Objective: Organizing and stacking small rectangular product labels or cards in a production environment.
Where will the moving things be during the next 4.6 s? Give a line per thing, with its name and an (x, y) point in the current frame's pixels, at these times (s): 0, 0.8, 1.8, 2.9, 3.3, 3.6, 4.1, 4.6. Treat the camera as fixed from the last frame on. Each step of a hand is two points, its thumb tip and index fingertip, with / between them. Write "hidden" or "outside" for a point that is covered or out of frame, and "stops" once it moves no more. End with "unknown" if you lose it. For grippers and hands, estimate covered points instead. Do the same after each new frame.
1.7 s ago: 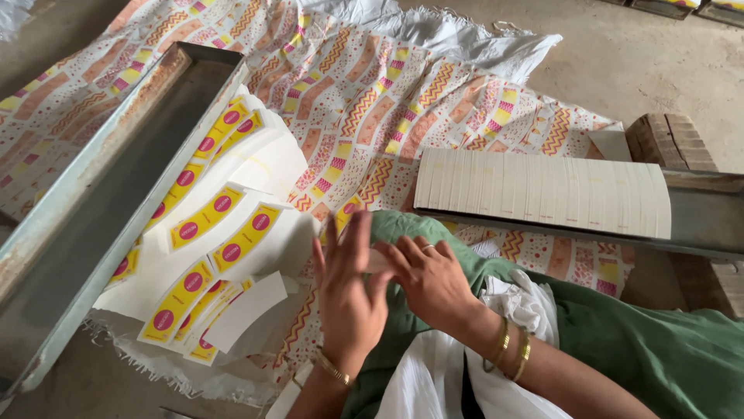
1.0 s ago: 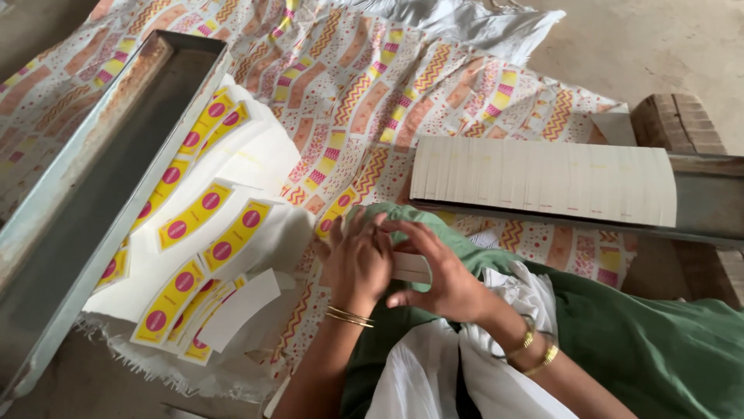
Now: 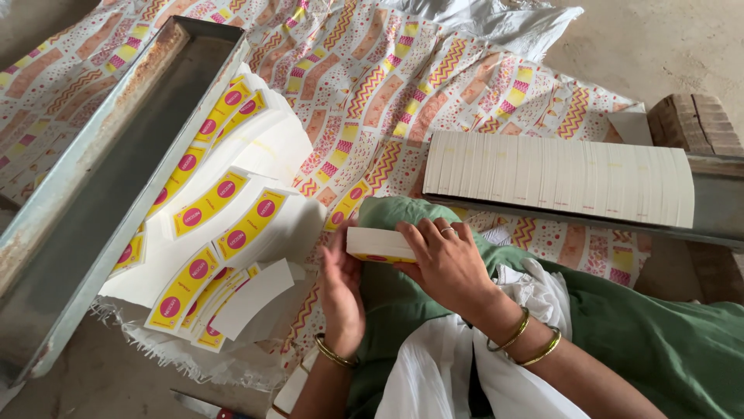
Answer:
stack of yellow and white labels: (389, 246) (399, 256) (392, 245) (452, 211) outside (691, 186) (693, 183) (698, 186)
left hand: (318, 248)/(346, 218) (378, 228)/(381, 215) (343, 257)/(348, 206) (418, 206)/(428, 178) (512, 195)/(518, 174) (511, 196)/(515, 174) (555, 200)/(556, 188) (700, 224)/(718, 174)
right hand: (398, 266)/(402, 225) (395, 268)/(408, 236) (393, 264)/(413, 229) (466, 232)/(471, 199) (738, 159)/outside (706, 187)/(718, 194) (678, 179)/(695, 185) (724, 169)/(711, 179)

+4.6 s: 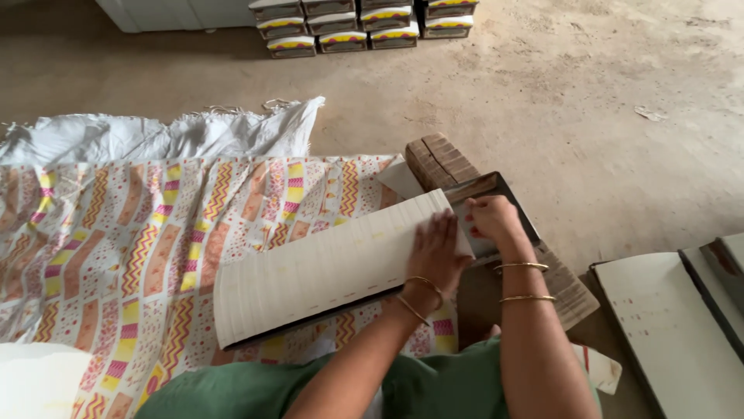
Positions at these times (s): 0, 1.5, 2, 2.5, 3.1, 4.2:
left hand: (471, 260)/(459, 214) outside outside outside outside outside

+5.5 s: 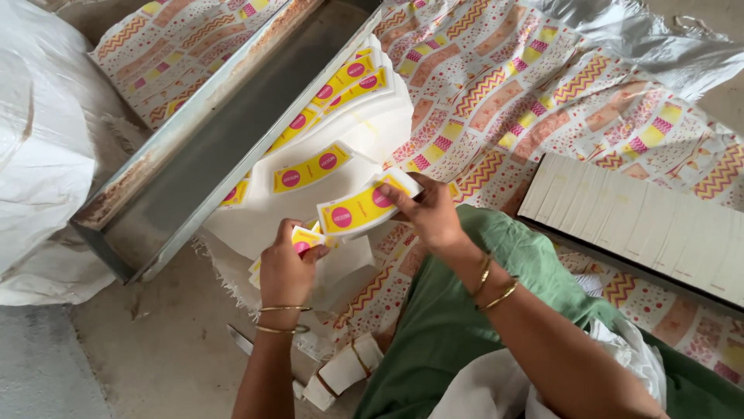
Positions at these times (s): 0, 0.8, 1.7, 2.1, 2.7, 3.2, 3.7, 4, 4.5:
stack of yellow and white labels: (364, 206) (546, 364) (564, 358) (537, 339) (539, 356) (531, 357) (526, 340) (524, 352) (550, 283)
thin bunch of yellow labels: (293, 249) (515, 364) hidden hidden hidden hidden hidden hidden hidden
left hand: (328, 250)/(304, 229) (510, 338)/(509, 333) (603, 380)/(620, 389) (534, 303)/(539, 271) (554, 334)/(565, 295) (537, 337)/(526, 309) (547, 307)/(559, 282) (523, 321)/(552, 288) (473, 255)/(476, 224)
right hand: (386, 190)/(384, 180) (564, 321)/(558, 313) (568, 336)/(544, 316) (561, 331)/(537, 309) (559, 330)/(534, 311) (561, 329)/(535, 309) (558, 330)/(535, 310) (549, 340)/(527, 313) (551, 316)/(568, 253)

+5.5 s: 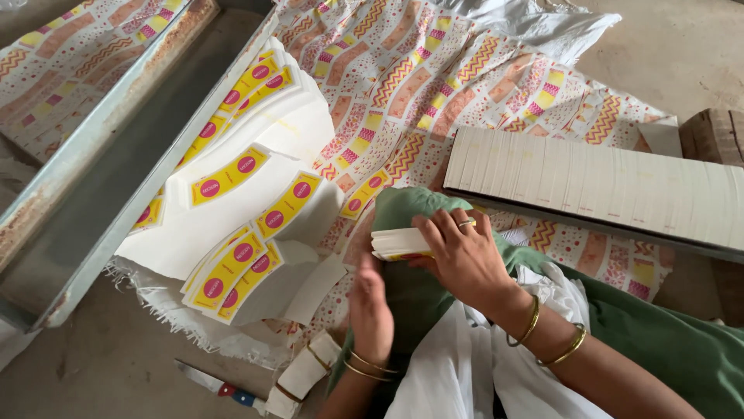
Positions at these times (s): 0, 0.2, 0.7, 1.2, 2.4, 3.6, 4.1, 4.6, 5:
stack of yellow and white labels: (409, 243) (413, 244) (424, 244) (431, 254) (401, 244) (403, 242) (482, 220) outside (742, 222)
left hand: (358, 269)/(362, 248) (369, 270)/(364, 241) (427, 215)/(414, 196) (421, 213)/(407, 200) (348, 247)/(362, 218) (386, 256)/(379, 222) (448, 205)/(459, 172) (552, 217)/(555, 198) (560, 219)/(565, 207)
right hand: (413, 263)/(418, 218) (415, 260)/(422, 221) (418, 263)/(423, 231) (496, 234)/(446, 221) (417, 261)/(413, 225) (403, 266)/(427, 235) (508, 247)/(511, 215) outside (735, 215)/outside

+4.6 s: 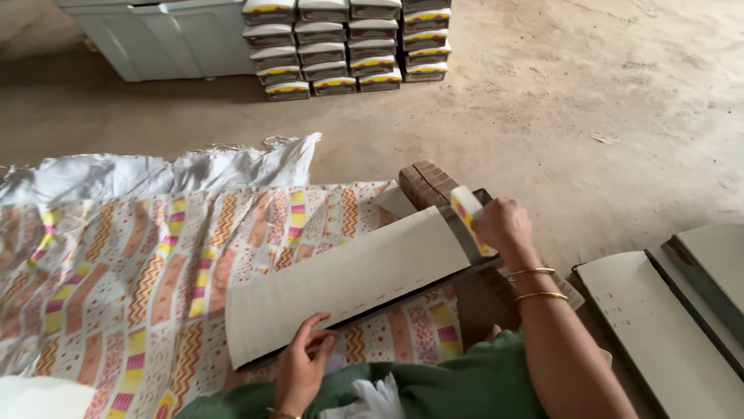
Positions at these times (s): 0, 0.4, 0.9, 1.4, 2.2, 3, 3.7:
stack of yellow and white labels: (473, 221) (461, 231) (459, 226) (460, 226) stops
left hand: (332, 336)/(326, 315) (344, 327)/(343, 312) (472, 258)/(464, 225) (481, 259)/(472, 224) (449, 228)/(425, 203) (433, 237)/(405, 211) (409, 249)/(387, 223)
right hand: (477, 227)/(482, 224) (451, 234)/(465, 226) (461, 211)/(466, 214) (467, 209)/(461, 216) (463, 222)/(459, 212) stops

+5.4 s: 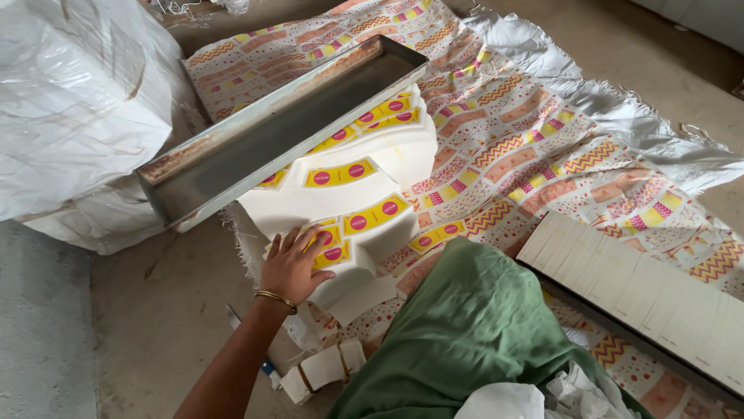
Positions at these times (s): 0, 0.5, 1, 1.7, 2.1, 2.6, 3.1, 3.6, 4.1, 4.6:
stack of yellow and white labels: (374, 215) (374, 215) (374, 215) (378, 203) (373, 207) (380, 204) (377, 202) (398, 207) stops
left hand: (332, 276)/(327, 233) (306, 250)/(302, 231) (312, 239)/(311, 230) (319, 254)/(321, 224) (321, 258)/(321, 225) (371, 183)/(373, 155) (370, 180)/(376, 154) (342, 219)/(337, 206) (366, 251)/(347, 216) (370, 239)/(348, 208)

